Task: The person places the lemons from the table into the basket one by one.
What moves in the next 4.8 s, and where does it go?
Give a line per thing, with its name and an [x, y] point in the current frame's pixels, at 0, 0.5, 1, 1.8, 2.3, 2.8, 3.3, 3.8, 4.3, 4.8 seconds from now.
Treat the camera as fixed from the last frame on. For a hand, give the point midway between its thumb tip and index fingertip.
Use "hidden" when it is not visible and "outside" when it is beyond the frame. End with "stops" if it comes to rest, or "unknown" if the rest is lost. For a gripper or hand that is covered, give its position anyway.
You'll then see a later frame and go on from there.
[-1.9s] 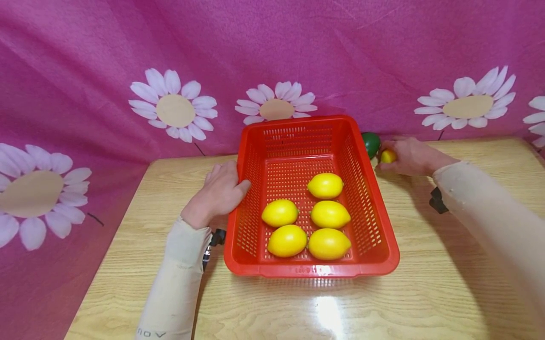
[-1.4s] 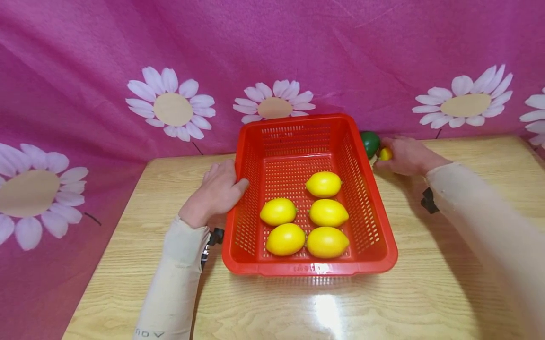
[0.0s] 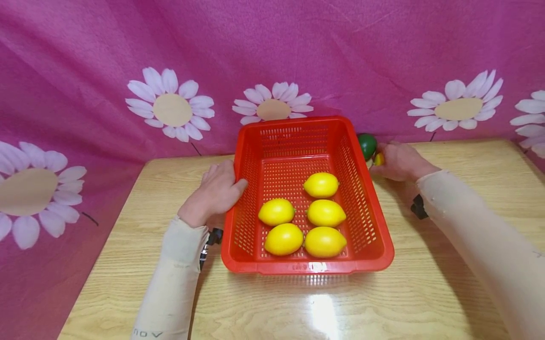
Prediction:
yellow lemon: [381, 159] [380, 165] [380, 166] [378, 159] [378, 144] [375, 133] [362, 123] [340, 123] [326, 126] [320, 127]
right hand: [373, 165] [370, 170] [367, 173] [365, 168] [367, 154] [363, 143] [350, 134] [329, 134] [316, 136] [310, 138]

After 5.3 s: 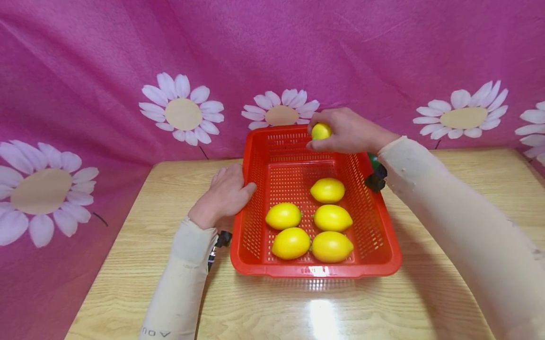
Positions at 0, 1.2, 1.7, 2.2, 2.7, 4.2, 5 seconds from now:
yellow lemon: [323, 133] [319, 140] [317, 146] [318, 156] [320, 163] [323, 170] [323, 171]
right hand: [312, 144] [307, 146] [306, 154] [309, 163] [312, 171] [312, 176] [312, 176]

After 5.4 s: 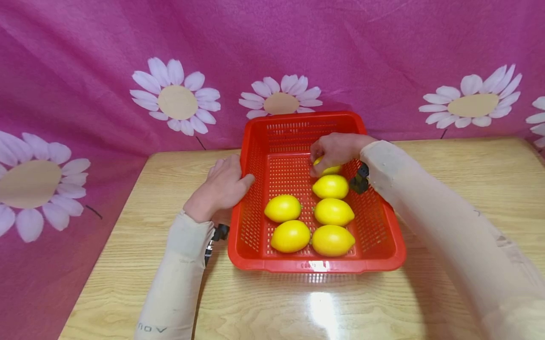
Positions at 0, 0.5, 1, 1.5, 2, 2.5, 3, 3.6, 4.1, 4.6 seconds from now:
right hand: [315, 170] [314, 170] [314, 168] [312, 159] [306, 147] [313, 132] [331, 126] [349, 124] [365, 128] [368, 133]

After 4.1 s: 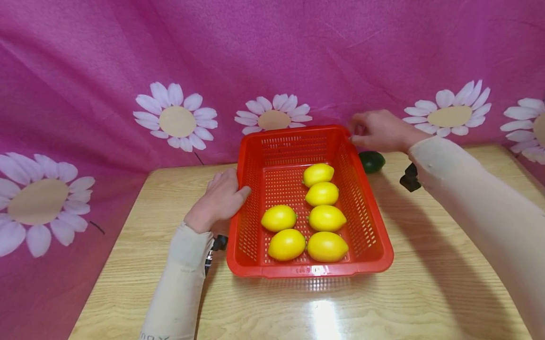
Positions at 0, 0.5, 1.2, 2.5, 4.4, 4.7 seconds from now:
right hand: [352, 139] [356, 144] [357, 153] [349, 161] unknown

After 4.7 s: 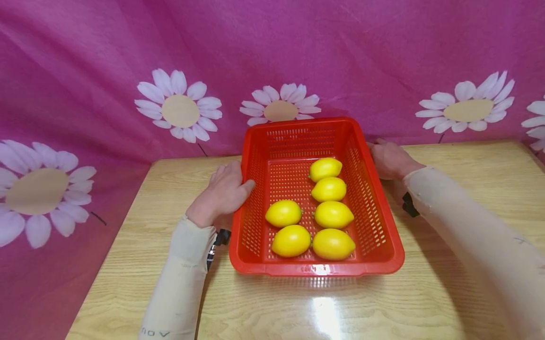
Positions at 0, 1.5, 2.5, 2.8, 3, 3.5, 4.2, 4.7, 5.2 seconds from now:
dark green lemon: hidden [386, 120] [367, 109] [356, 110] [349, 111] [328, 118] [301, 130] [290, 140] [285, 151]
right hand: [362, 158] [376, 130] [357, 118] [347, 118] [338, 120] [318, 127] [294, 138] [284, 150] [278, 160]

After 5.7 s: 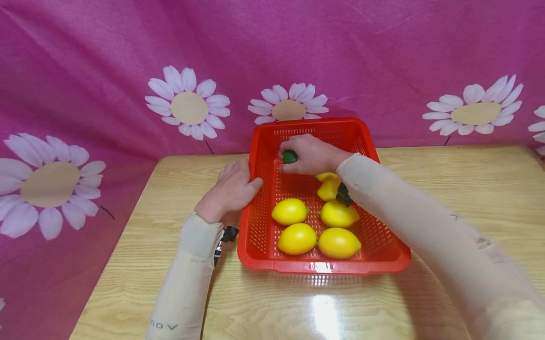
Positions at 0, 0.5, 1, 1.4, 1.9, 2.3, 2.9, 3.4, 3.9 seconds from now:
dark green lemon: [290, 157] [291, 160] [284, 163] [280, 170] [279, 172] [277, 180] [279, 185] [282, 187] [286, 190]
right hand: [284, 166] [285, 170] [279, 174] [276, 182] [274, 186] [274, 192] [275, 195] stops

